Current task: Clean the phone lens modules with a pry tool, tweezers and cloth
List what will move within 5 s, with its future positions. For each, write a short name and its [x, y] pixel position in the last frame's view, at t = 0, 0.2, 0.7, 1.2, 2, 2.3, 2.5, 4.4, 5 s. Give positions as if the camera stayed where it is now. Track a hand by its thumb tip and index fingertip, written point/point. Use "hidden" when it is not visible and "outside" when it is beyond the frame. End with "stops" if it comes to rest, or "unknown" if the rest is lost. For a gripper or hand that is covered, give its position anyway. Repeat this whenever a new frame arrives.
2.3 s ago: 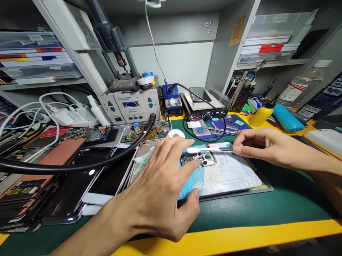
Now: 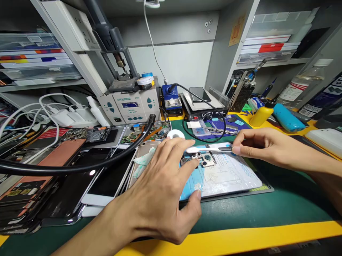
white and grey toothbrush: [221, 149] [221, 149] [222, 148] [222, 148] [225, 147] [224, 145] [222, 145] [216, 142] [215, 147]
left hand: [194, 192]/[201, 164] [193, 193]/[200, 165] [193, 191]/[200, 164] [193, 192]/[199, 164] [193, 192]/[201, 167] [179, 171]/[187, 159] [167, 160]/[174, 160] [169, 176]/[182, 170] [170, 179]/[183, 171]
right hand: [234, 152]/[236, 154] [235, 152]/[237, 154] [235, 152]/[237, 153] [235, 153]/[236, 154] [237, 151]/[239, 153] [236, 150]/[239, 151] [233, 150]/[237, 152] [227, 147]/[225, 145] [231, 152]/[226, 145]

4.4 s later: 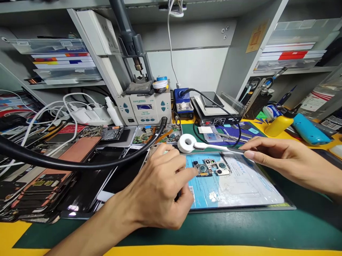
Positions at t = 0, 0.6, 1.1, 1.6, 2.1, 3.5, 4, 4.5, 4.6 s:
white and grey toothbrush: [230, 149] [229, 155] [226, 160] stops
right hand: [244, 156]/[240, 153] [247, 162]/[241, 154] [244, 166]/[238, 157] [242, 164]/[237, 156] [245, 165]/[239, 156] [243, 164]/[238, 155] [246, 165]/[240, 154] [245, 156]/[244, 155] [245, 157]/[244, 155]

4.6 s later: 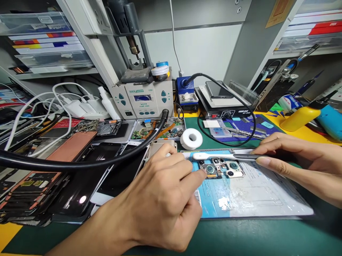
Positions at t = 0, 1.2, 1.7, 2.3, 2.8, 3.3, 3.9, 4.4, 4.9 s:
white and grey toothbrush: [238, 156] hidden hidden [273, 163] [268, 171] [268, 172] [269, 173] [269, 174] [267, 172]
left hand: [191, 189]/[204, 181] [189, 189]/[204, 180] [190, 189]/[205, 182] [210, 200]/[231, 194] [216, 202]/[235, 182] stops

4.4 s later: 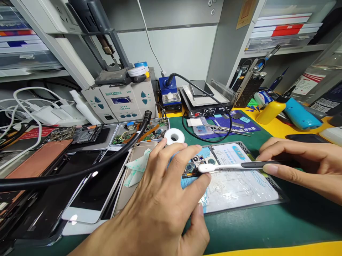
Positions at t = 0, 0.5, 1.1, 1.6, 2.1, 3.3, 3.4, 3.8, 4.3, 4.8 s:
white and grey toothbrush: [245, 166] [244, 164] [248, 147] [252, 132] [291, 125] [264, 123] [261, 127] [251, 131] [266, 140] [266, 140]
pale green cloth: [137, 168] [137, 168] [137, 168] [137, 168] [137, 168] [137, 168] [137, 168] [138, 168] [146, 159] [184, 137]
left hand: [194, 200]/[210, 179] [194, 199]/[210, 179] [194, 201]/[212, 180] [157, 164]/[169, 147] [97, 196]/[115, 181] [102, 215]/[113, 200] [116, 206]/[125, 190] [125, 180]/[134, 171] [140, 178]/[140, 177] [183, 136]/[178, 135]

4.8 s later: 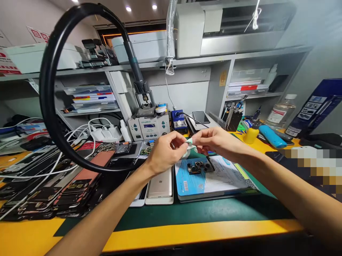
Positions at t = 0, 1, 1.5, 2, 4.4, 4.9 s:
pale green cloth: [190, 147] [193, 156] [194, 160] hidden hidden [218, 165]
left hand: [189, 145]/[186, 145] [184, 167]/[185, 164] [189, 171]/[186, 164] [189, 170]/[186, 165] [187, 172]/[184, 164] [188, 166]/[188, 169]

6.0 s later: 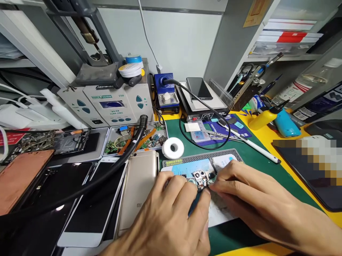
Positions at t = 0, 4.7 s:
pale green cloth: [215, 184] [225, 181]
right hand: [228, 195]/[213, 192] [227, 203]/[219, 194]

